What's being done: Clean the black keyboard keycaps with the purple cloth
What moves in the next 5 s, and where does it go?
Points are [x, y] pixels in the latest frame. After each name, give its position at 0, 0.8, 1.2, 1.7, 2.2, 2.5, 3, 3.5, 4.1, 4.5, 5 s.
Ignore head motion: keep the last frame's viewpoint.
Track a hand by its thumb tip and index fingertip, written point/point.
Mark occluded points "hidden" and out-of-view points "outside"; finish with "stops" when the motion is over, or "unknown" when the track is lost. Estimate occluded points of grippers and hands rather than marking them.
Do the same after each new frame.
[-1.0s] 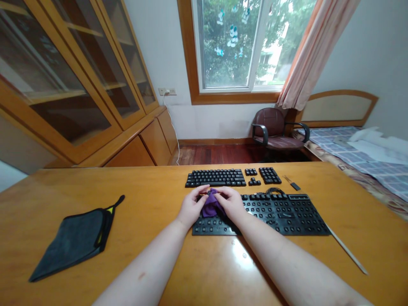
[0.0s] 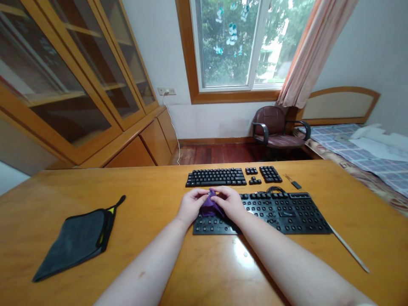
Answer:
purple cloth: [210, 206] [211, 204] [211, 205] [213, 204] [214, 205] [215, 205] [219, 210] stops
black keycap: [211, 193] [211, 195] [210, 193] [210, 197] [209, 197] [210, 198] [210, 197] [210, 196] [198, 193] [199, 198] [199, 198]
left hand: [209, 195]/[208, 193] [210, 196]/[208, 194] [210, 197]/[211, 189] [209, 200]/[210, 191] [210, 201]/[210, 187] [211, 201]/[212, 189] [210, 200]/[208, 195] [210, 200]/[213, 190] [201, 195]/[200, 191] [199, 203]/[202, 200] [199, 203]/[201, 201]
right hand: [212, 198]/[210, 190] [213, 198]/[211, 193] [215, 194]/[211, 193] [212, 198]/[211, 194] [214, 196]/[213, 195] [217, 193]/[216, 194] [212, 199]/[215, 197] [214, 197]/[213, 194] [216, 194]/[215, 199] stops

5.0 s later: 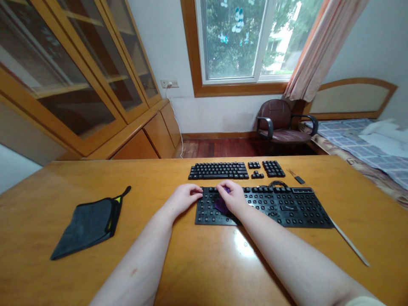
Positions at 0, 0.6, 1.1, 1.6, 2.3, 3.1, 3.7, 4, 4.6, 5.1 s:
left hand: [202, 195]/[203, 193] [201, 195]/[201, 193] [201, 197]/[200, 196] [201, 197]/[201, 197] [203, 193]/[201, 189] [204, 194]/[203, 187] [191, 180]/[192, 182] [178, 167]/[179, 169] [195, 159]/[197, 161] [197, 163]/[198, 164]

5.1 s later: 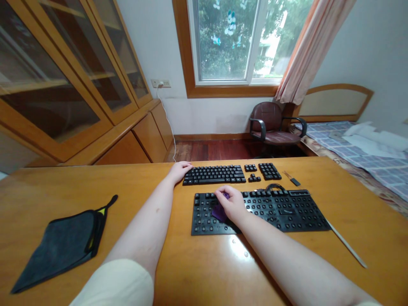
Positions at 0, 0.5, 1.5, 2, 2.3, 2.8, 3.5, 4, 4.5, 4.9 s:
purple cloth: [219, 211] [219, 211] [219, 211] [219, 210] [219, 211] [219, 210] [219, 212] [219, 205] [213, 198] [216, 201]
black keycap: [191, 168] [191, 168] [187, 172] [186, 172] [186, 172] [185, 171] [184, 181] [208, 195] stops
left hand: [192, 167]/[193, 168] [192, 167]/[192, 168] [173, 162]/[172, 161] [183, 174]/[186, 173] [184, 174]/[187, 172] [184, 173]/[186, 171] [184, 184]/[184, 180] [205, 200]/[211, 187] [205, 198]/[206, 188] [208, 198]/[209, 190]
right hand: [216, 192]/[215, 197] [216, 192]/[216, 197] [217, 192]/[215, 196] [216, 191]/[215, 196] [216, 192]/[215, 196] [216, 192]/[215, 197] [216, 192]/[215, 196] [225, 198]/[221, 191] [215, 194]/[218, 184] [220, 193]/[215, 190]

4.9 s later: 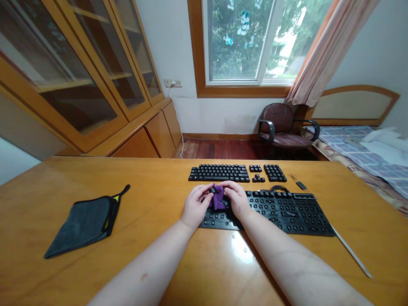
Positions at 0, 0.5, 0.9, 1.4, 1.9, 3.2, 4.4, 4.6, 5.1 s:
purple cloth: [219, 197] [215, 196] [215, 198] [215, 195] [210, 192] [220, 203] [216, 203] [215, 206] [215, 202]
black keycap: [213, 190] [211, 189] [212, 192] [207, 189] [202, 187] [215, 194] [214, 192] stops
left hand: [211, 194]/[213, 186] [210, 192]/[209, 186] [211, 195]/[212, 190] [208, 193]/[207, 188] [203, 190]/[201, 185] [214, 198]/[213, 190] [212, 195]/[211, 191] stops
right hand: [223, 189]/[219, 187] [216, 192]/[220, 186] [220, 191]/[222, 191] [222, 189]/[223, 185] [219, 192]/[220, 180] [223, 190]/[216, 190] [215, 196]/[217, 193] [215, 197]/[216, 192] [215, 192]/[216, 193]

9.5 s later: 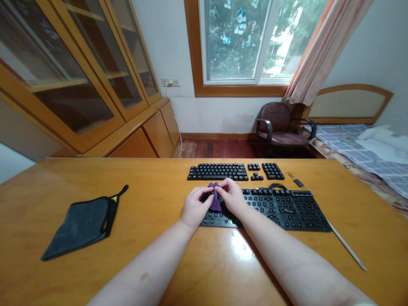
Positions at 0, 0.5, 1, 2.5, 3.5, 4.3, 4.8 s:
purple cloth: [215, 199] [215, 199] [224, 202] stops
black keycap: [213, 190] [212, 190] [204, 190] stops
left hand: [211, 195]/[213, 190] [212, 194]/[212, 186] [203, 191]/[208, 188] [204, 197]/[210, 195] [204, 199]/[209, 194] [205, 192]/[207, 186] [205, 193]/[208, 184]
right hand: [216, 187]/[220, 189] [214, 189]/[220, 189] [230, 185]/[235, 186] [227, 185]/[233, 186] stops

